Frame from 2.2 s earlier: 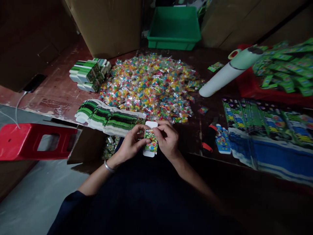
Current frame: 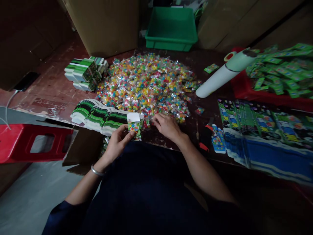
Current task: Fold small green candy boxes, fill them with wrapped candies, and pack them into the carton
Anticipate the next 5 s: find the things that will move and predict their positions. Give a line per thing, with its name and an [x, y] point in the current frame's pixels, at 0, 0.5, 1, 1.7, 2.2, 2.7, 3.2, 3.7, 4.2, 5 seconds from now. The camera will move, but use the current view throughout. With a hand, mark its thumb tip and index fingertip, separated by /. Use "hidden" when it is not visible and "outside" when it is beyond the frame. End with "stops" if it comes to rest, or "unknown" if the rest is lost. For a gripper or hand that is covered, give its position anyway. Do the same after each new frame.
small green candy box: [134, 128] [146, 127] [146, 127] [148, 137] [148, 140] hidden hidden hidden hidden hidden
small green candy box: hidden hidden hidden hidden hidden [137, 126] [138, 125] [143, 135] [146, 138] [147, 133]
left hand: [137, 131]/[135, 129] [147, 135]/[144, 131] [145, 134]/[138, 118] [149, 139]/[141, 130] [147, 141]/[143, 129] [114, 151]/[121, 146] [134, 141]/[129, 143] [143, 138]/[146, 126] [150, 142]/[151, 138] [149, 134]/[140, 118]
right hand: [155, 119]/[154, 122] [157, 114]/[158, 119] [156, 124]/[151, 119] [150, 131]/[149, 126] [146, 129]/[151, 131] [141, 140]/[141, 130] [141, 136]/[138, 135] [146, 152]/[147, 129] [152, 138]/[156, 131] [152, 130]/[153, 120]

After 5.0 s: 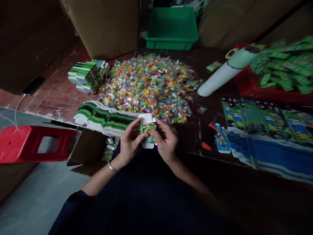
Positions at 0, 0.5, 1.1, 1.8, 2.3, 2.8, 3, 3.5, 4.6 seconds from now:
small green candy box: [148, 133] [148, 137] [148, 141] [148, 132] [150, 130] [153, 134] [153, 131] [153, 139] hidden
left hand: [150, 134]/[140, 119] [150, 137]/[142, 129] [148, 141]/[146, 128] [143, 135]/[137, 125] [148, 137]/[149, 128] [151, 140]/[152, 128] [152, 138]/[148, 120] [155, 143]/[145, 130] [110, 148]/[115, 137]
right hand: [152, 130]/[153, 120] [154, 128]/[154, 127] [150, 128]/[153, 132] [171, 129]/[174, 126] [174, 129]/[176, 128] [160, 127]/[151, 124] [162, 129]/[160, 123] [156, 127]/[160, 126] [136, 140]/[134, 129]

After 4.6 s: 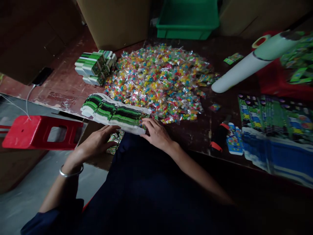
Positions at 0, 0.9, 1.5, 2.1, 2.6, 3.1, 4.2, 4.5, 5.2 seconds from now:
small green candy box: [144, 122] [144, 122] [147, 136] [153, 127] [154, 135] [151, 136] [140, 125] [150, 129] [156, 129]
clear packet of colorful candies: hidden hidden hidden hidden hidden hidden [162, 121] [171, 123] hidden
left hand: [116, 141]/[120, 130] [139, 138]/[137, 139] [148, 144]/[153, 131] [153, 129]/[149, 127] [155, 137]/[153, 129] [150, 136]/[148, 125] [140, 132]/[140, 126] [151, 136]/[150, 129] [158, 134]/[151, 119]
right hand: [141, 135]/[139, 124] [148, 133]/[145, 134] [148, 144]/[149, 130] [157, 128]/[159, 135] [159, 127]/[159, 129] [152, 126]/[156, 126] [166, 125]/[161, 118] [168, 118]/[171, 117] [160, 127]/[161, 119]

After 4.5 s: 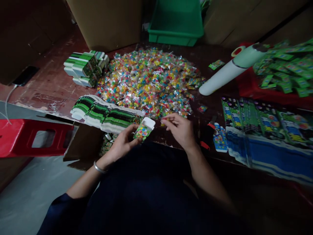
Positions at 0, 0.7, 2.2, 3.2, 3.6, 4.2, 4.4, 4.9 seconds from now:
small green candy box: [136, 123] [136, 123] [136, 123] [141, 145] [144, 132] [147, 139] stops
left hand: [144, 138]/[143, 130] [151, 136]/[144, 121] unknown
right hand: [160, 120]/[163, 119] [152, 129]/[154, 120] [135, 137]/[134, 130] [144, 149]/[147, 138] [150, 136]/[154, 129] [151, 130]/[150, 130] [151, 128]/[153, 126] [147, 128]/[151, 131]

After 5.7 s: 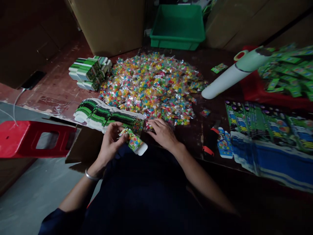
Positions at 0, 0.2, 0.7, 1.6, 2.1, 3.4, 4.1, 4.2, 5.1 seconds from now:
small green candy box: [134, 141] [135, 132] [149, 139] [149, 143] [148, 143] hidden hidden hidden hidden
small green candy box: [138, 125] [138, 125] [138, 125] [138, 125] [138, 125] [137, 128] [144, 142] [143, 146] [150, 142]
left hand: [129, 134]/[123, 126] [133, 138]/[131, 129] [148, 145]/[147, 140] [148, 145]/[141, 132] [147, 146]/[147, 130] [126, 146]/[123, 147] [147, 150]/[151, 136] [148, 155]/[154, 142] [154, 146]/[153, 128]
right hand: [148, 130]/[145, 125] [150, 127]/[148, 126] [153, 128]/[155, 130] [149, 135]/[153, 134] [150, 130]/[153, 137] [140, 139]/[137, 139] [145, 152]/[146, 132] [146, 152]/[147, 138] [156, 135]/[158, 129]

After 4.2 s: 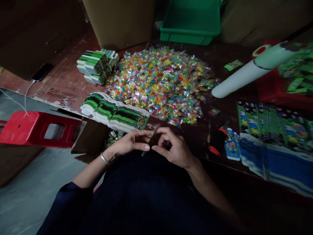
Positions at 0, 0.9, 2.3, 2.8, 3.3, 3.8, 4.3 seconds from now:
small green candy box: [150, 140] [156, 137] [156, 142] [154, 133] [160, 133] [158, 132] [157, 137]
left hand: [154, 150]/[159, 138] [160, 142]/[159, 124] [155, 142]/[144, 133] [157, 143]/[155, 135] [161, 136]/[158, 134] [159, 137]/[153, 124] [160, 141]/[160, 130]
right hand: [151, 147]/[153, 134] [162, 132]/[164, 125] [170, 129]/[174, 121] [179, 117]/[177, 113] [170, 124]/[170, 121] [164, 131]/[159, 127] [161, 135]/[165, 129]

